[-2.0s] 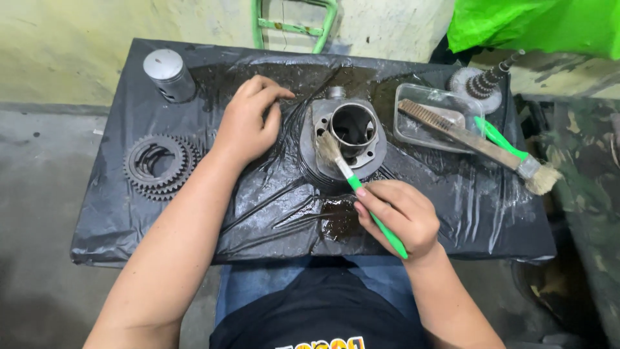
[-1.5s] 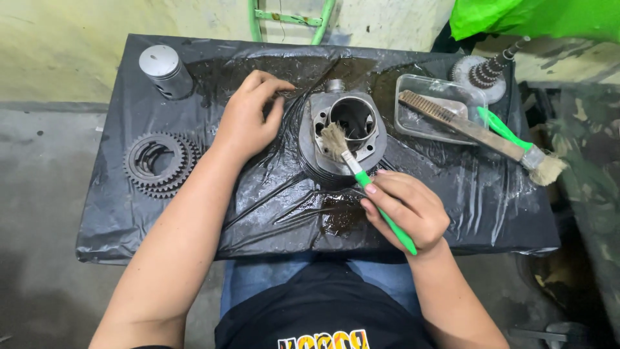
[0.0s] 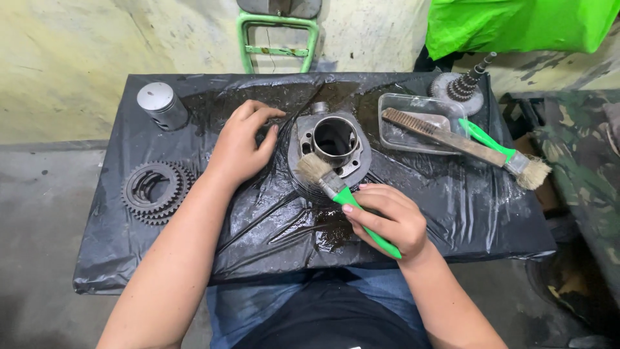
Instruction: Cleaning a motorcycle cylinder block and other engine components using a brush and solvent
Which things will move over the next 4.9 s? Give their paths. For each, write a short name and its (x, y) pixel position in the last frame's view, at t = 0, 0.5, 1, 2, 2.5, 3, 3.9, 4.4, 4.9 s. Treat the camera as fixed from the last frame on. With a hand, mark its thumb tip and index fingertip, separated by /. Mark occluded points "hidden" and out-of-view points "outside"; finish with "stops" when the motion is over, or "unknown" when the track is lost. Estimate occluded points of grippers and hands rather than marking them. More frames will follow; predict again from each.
green-handled paintbrush: (348, 203) (341, 201) (348, 206) (362, 192) (371, 185) (399, 184) (411, 180) (401, 180) (408, 185)
right hand: (350, 215)/(345, 212) (351, 220)/(339, 217) (349, 237)/(346, 216) (371, 200)/(368, 194) (388, 194)/(373, 183) (431, 182)/(410, 185) (445, 183)/(428, 185) (430, 185)/(413, 184) (438, 192)/(420, 190)

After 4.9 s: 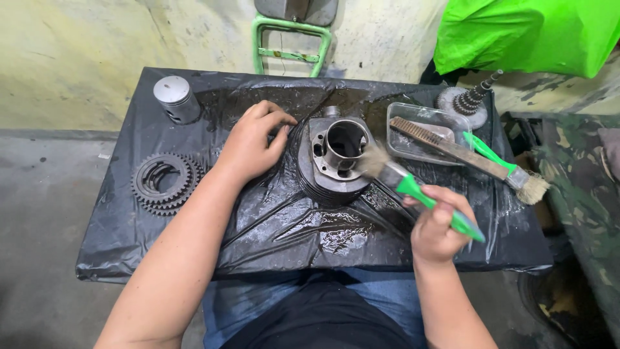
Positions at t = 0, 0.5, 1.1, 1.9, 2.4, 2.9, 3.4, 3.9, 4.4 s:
green-handled paintbrush: (415, 191) (410, 190) (414, 188) (400, 169) (393, 179) (404, 176) (412, 193) (415, 185) (454, 150)
right hand: (444, 199)/(426, 196) (442, 201)/(420, 194) (448, 199)/(422, 190) (416, 189)/(405, 173) (398, 194)/(394, 176) (417, 189)/(408, 175) (437, 198)/(417, 193) (447, 196)/(427, 190) (466, 150)/(470, 152)

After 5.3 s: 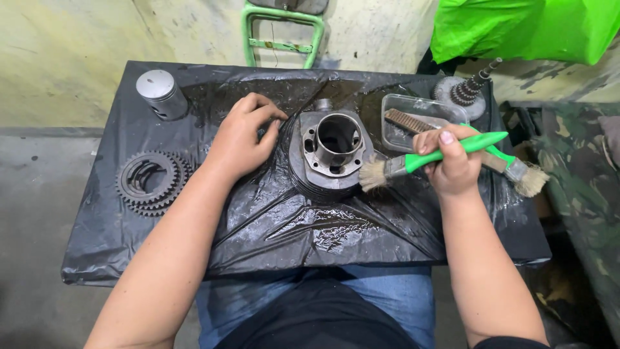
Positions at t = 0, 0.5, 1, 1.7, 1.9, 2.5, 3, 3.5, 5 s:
green-handled paintbrush: (426, 159) (424, 156) (440, 139) (438, 128) (426, 123) (425, 118) (430, 123) (438, 116) (420, 121)
right hand: (441, 132)/(424, 154) (443, 130)/(424, 150) (468, 115)/(445, 135) (443, 105)/(432, 114) (430, 106)/(427, 121) (432, 100)/(418, 114) (439, 90)/(419, 114) (469, 81)/(438, 108) (426, 95)/(417, 115)

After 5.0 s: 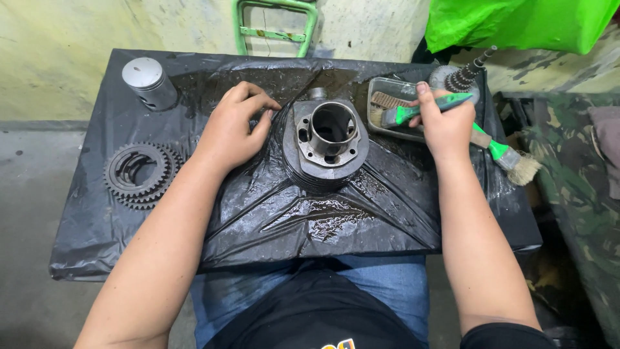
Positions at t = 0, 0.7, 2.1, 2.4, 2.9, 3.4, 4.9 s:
green-handled paintbrush: (415, 111) (421, 107) (414, 119) (401, 116) (410, 115) (411, 109) (421, 119)
right hand: (421, 84)/(412, 104) (447, 75)/(419, 97) (443, 97)/(418, 115) (427, 102)/(404, 113) (445, 94)/(414, 110) (443, 96)/(418, 104) (467, 101)/(427, 111)

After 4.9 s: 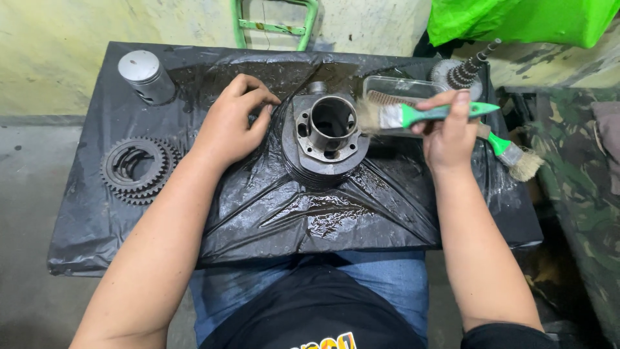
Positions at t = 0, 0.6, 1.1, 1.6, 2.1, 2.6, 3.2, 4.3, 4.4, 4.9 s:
green-handled paintbrush: (421, 114) (420, 110) (421, 119) (423, 130) (420, 128) (396, 111) (387, 110) (422, 125) (422, 130) (418, 153)
right hand: (469, 96)/(428, 107) (459, 88)/(425, 104) (459, 93)/(432, 112) (466, 101)/(432, 124) (474, 105)/(427, 124) (416, 101)/(399, 114) (406, 103)/(392, 109) (452, 97)/(438, 116) (453, 103)/(436, 122) (436, 172)/(419, 157)

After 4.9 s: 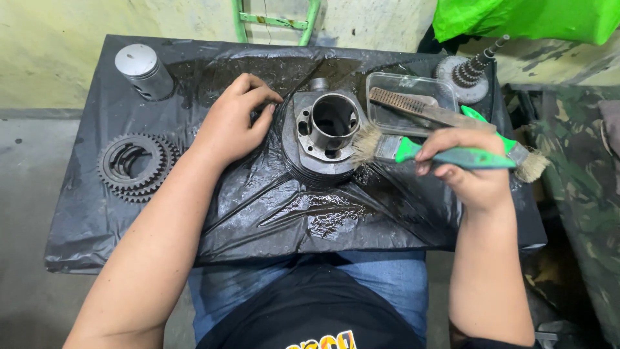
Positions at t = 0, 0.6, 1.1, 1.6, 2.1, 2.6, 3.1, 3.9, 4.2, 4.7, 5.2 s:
green-handled paintbrush: (422, 152) (411, 161) (408, 157) (396, 154) (403, 160) (414, 152) (415, 149) (415, 141) (420, 129) (421, 101) (409, 73)
right hand: (442, 172)/(423, 157) (432, 154)/(403, 169) (432, 145)/(404, 164) (423, 129)/(394, 161) (420, 148)/(396, 172) (443, 133)/(413, 160) (449, 123)/(413, 152) (452, 109)/(426, 137) (452, 104)/(426, 129) (447, 60)/(430, 92) (431, 33)/(414, 65)

